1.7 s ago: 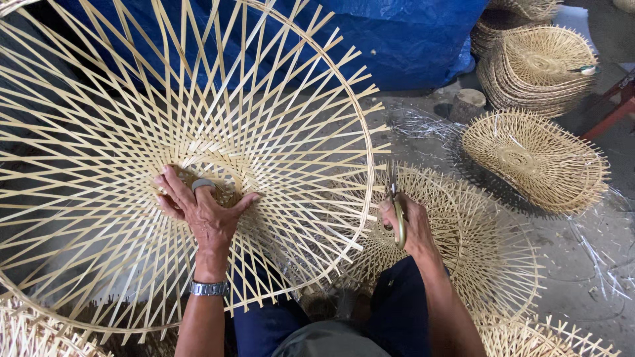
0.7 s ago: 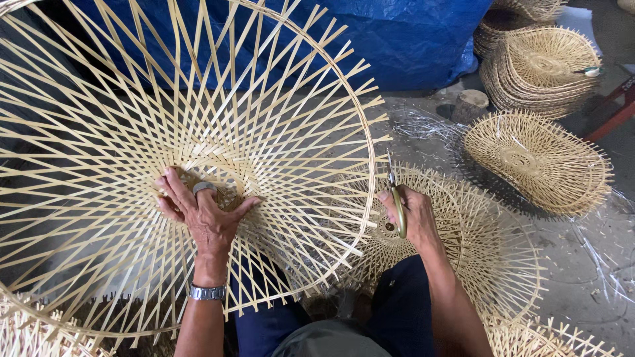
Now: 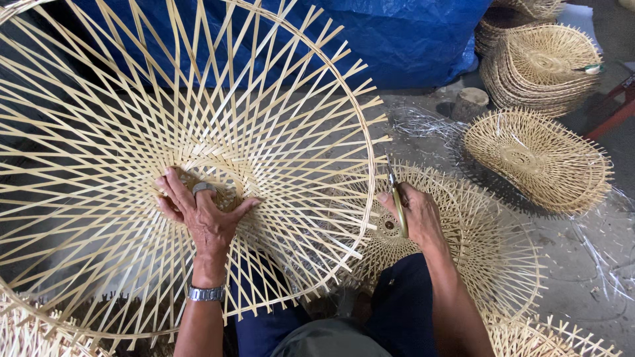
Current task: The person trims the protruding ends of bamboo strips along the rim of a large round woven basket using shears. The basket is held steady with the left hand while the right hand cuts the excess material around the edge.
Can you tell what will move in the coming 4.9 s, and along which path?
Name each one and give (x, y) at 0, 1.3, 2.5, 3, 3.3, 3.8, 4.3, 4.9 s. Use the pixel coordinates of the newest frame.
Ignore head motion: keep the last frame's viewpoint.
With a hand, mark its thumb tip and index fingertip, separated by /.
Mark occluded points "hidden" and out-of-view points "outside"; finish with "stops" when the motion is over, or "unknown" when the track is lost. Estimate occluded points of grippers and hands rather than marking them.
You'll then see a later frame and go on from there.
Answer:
large round woven bamboo basket: (189, 163) (189, 170) (205, 159) (200, 160) (197, 158) (193, 158) (187, 160) (189, 168)
brass-handled metal shears: (397, 196) (396, 193) (402, 224) (395, 211) (395, 204) stops
left hand: (257, 201)/(213, 191) (257, 209)/(216, 198) (262, 185)/(225, 178) (261, 189)/(222, 184) (262, 192)/(220, 180) (261, 194)/(218, 181) (258, 195)/(215, 187) (257, 202)/(218, 194)
right hand: (384, 197)/(398, 209) (384, 195)/(389, 208) (393, 222)/(385, 223) (382, 208)/(384, 215) (386, 201)/(387, 211) (384, 200)/(385, 210) (383, 201)/(388, 213) (381, 210)/(385, 221)

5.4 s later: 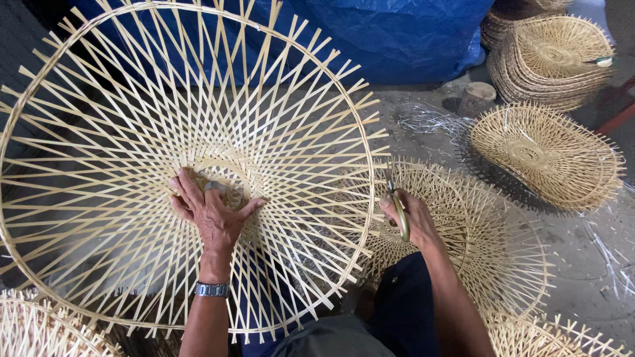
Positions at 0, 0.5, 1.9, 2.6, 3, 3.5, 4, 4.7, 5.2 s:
large round woven bamboo basket: (195, 171) (191, 171) (191, 173) (194, 181) (228, 189) (193, 155) (186, 158) stops
brass-handled metal shears: (396, 200) (395, 200) (395, 200) (393, 203) (389, 221) (417, 229) (387, 203) (386, 198) (391, 202)
left hand: (263, 205)/(222, 196) (259, 204)/(219, 195) (257, 206)/(219, 197) (257, 211)/(221, 200) (263, 204)/(243, 204) (257, 171)/(225, 176) (255, 174)/(220, 173) (258, 177)/(223, 178) (256, 179)/(221, 177)
right hand: (389, 201)/(392, 212) (385, 201)/(391, 210) (385, 198)/(392, 210) (380, 203)/(380, 201) (368, 220)/(365, 219) (405, 221)/(404, 222) (374, 202)/(377, 207) (376, 195)/(379, 206) (381, 203)/(385, 209)

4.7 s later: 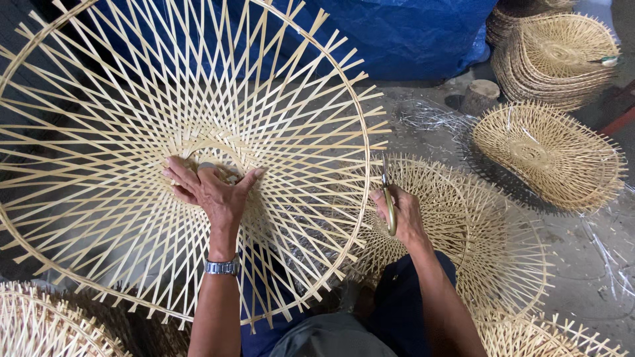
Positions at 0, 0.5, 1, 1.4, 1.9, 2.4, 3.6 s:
large round woven bamboo basket: (189, 154) (185, 153) (192, 161) (190, 164) (189, 171) stops
left hand: (259, 173)/(224, 173) (257, 175)/(222, 172) (260, 177)/(221, 173) (259, 179)/(222, 175) (257, 186)/(221, 179) stops

